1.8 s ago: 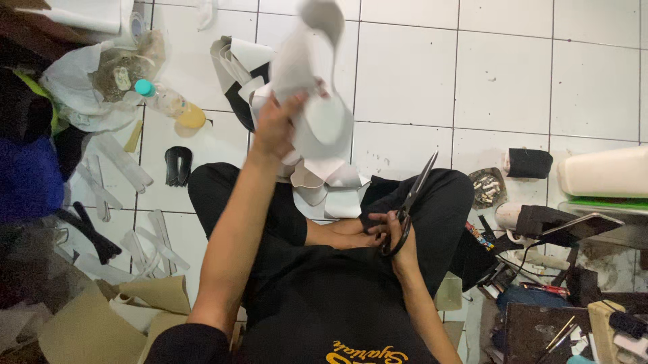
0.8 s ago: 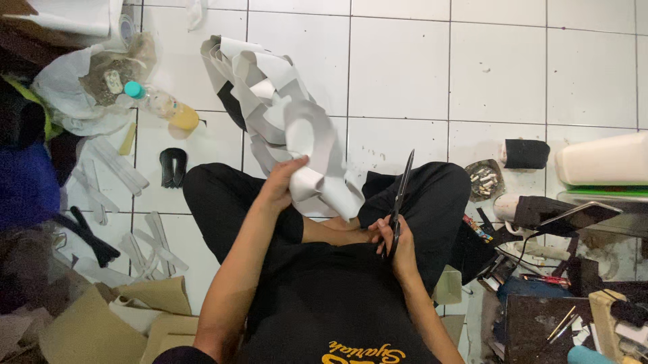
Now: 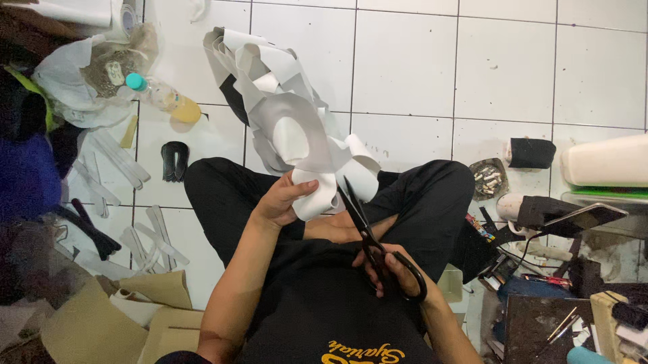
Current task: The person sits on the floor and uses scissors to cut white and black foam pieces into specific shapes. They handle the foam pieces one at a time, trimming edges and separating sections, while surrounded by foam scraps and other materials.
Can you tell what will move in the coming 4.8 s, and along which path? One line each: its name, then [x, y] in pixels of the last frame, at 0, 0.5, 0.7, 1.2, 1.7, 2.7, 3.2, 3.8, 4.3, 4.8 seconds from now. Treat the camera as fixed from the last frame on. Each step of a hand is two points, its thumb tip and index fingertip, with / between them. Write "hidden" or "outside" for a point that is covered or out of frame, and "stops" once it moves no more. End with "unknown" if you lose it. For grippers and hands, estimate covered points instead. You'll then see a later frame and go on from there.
black scissors: [369, 241] [370, 242] [371, 234] [413, 197] [414, 181] [370, 233] [360, 236] [362, 236] [362, 232] [400, 131]
white and grey shoe upper: [298, 147] [303, 154] [304, 156] [285, 153] [285, 153] hidden hidden hidden hidden hidden
white and grey shoe upper: [356, 170] [356, 170] [356, 170] [361, 199] [347, 199] [307, 158] [315, 157] [312, 169] [312, 170] [295, 155]
left hand: [317, 189]/[326, 177] [321, 197]/[331, 187] [322, 195]/[335, 187] [369, 234]/[365, 231] [352, 207]/[354, 202] [307, 182]/[314, 170] [301, 187]/[309, 171] [305, 189]/[315, 168] [308, 190]/[313, 165] [273, 155]/[289, 140]
right hand: [387, 260]/[355, 269] [392, 268]/[368, 272] [374, 256]/[373, 265] [360, 232]/[378, 215] [374, 213]/[382, 208] [379, 264]/[360, 260] [373, 261]/[353, 263] [379, 262]/[354, 266] [373, 260]/[366, 263] [391, 151]/[406, 149]

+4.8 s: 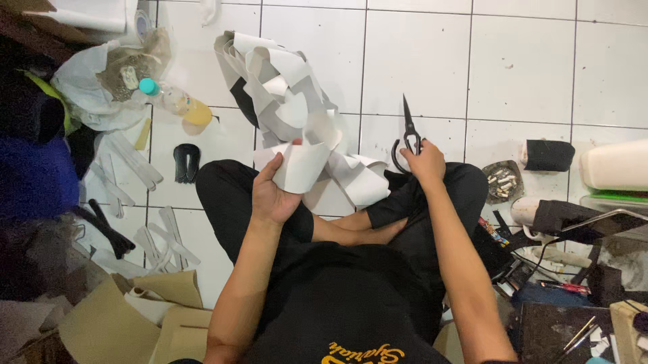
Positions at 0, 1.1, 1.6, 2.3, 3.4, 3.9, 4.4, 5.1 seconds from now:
black scissors: [410, 131] [365, 189] [377, 231] [374, 240] [375, 242] [403, 139] stops
white and grey shoe upper: [356, 182] [340, 195] [342, 160] [348, 161] [345, 165] [289, 152] [357, 185] [367, 213]
left hand: [281, 158]/[297, 142] [344, 178]/[344, 172] [323, 176]/[331, 160] [314, 175]/[320, 162] [314, 181]/[326, 171] [224, 153]/[278, 121] [287, 173]/[340, 166] [309, 185]/[354, 175]
right hand: [401, 152]/[417, 150] [352, 227]/[368, 214] [388, 265]/[373, 263] [385, 275]/[379, 277] [386, 270]/[380, 272] [386, 163]/[405, 158] [397, 178]/[369, 165] [402, 185]/[383, 172]

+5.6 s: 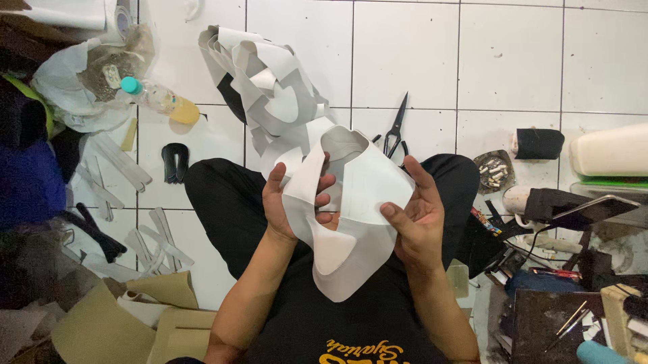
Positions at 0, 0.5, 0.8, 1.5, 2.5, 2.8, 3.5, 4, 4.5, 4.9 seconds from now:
white and grey shoe upper: [344, 210] [348, 213] [349, 215] [332, 218] [350, 199] [353, 211] [353, 194] [324, 204] [351, 194] [350, 204]
left hand: [281, 172]/[325, 160] [295, 183]/[345, 167] [302, 217]/[336, 172] [298, 192]/[333, 187] [314, 174]/[357, 167] [314, 166]/[353, 146] [316, 174]/[351, 161] [286, 173]/[331, 162] [321, 196]/[346, 164] [294, 173]/[325, 200]
right hand: [385, 209]/[412, 164] [396, 197]/[395, 160] [397, 201]/[402, 164] [375, 177]/[339, 174] [366, 165]/[360, 170] [390, 179]/[366, 178] [392, 184]/[391, 162] [403, 188]/[400, 180] [381, 179]/[374, 167] [397, 191]/[398, 172]

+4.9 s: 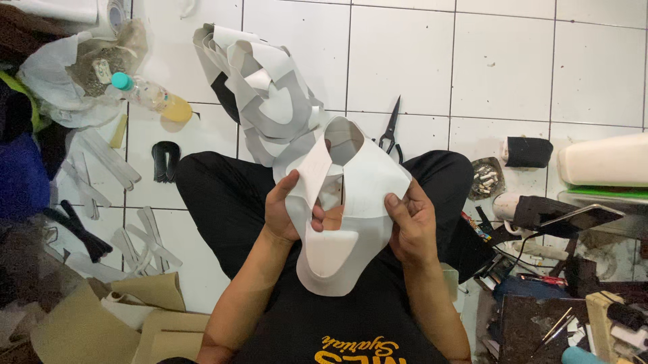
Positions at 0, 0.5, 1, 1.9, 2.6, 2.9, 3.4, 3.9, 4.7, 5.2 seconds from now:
white and grey shoe upper: [291, 160] [291, 160] [291, 160] [291, 160] [291, 160] [291, 160] [313, 164] [330, 170] [331, 144] [377, 94]
white and grey shoe upper: [342, 207] [350, 184] [348, 149] [345, 186] [381, 41] [370, 59] stops
left hand: [287, 175]/[318, 203] [289, 158]/[343, 143] [285, 140]/[324, 125] [302, 164]/[330, 166] [317, 185]/[278, 167] [320, 188]/[279, 167] [306, 192]/[278, 177] [320, 175]/[306, 178] [326, 159]/[341, 155] [303, 167]/[322, 169]
right hand: [389, 195]/[391, 176] [405, 167]/[383, 157] [393, 147]/[389, 119] [375, 212]/[375, 200] [383, 72]/[380, 50] [356, 122]/[353, 104] [333, 156]/[328, 119] [343, 169]/[349, 166] [344, 189]/[364, 148] [376, 94]/[381, 89]

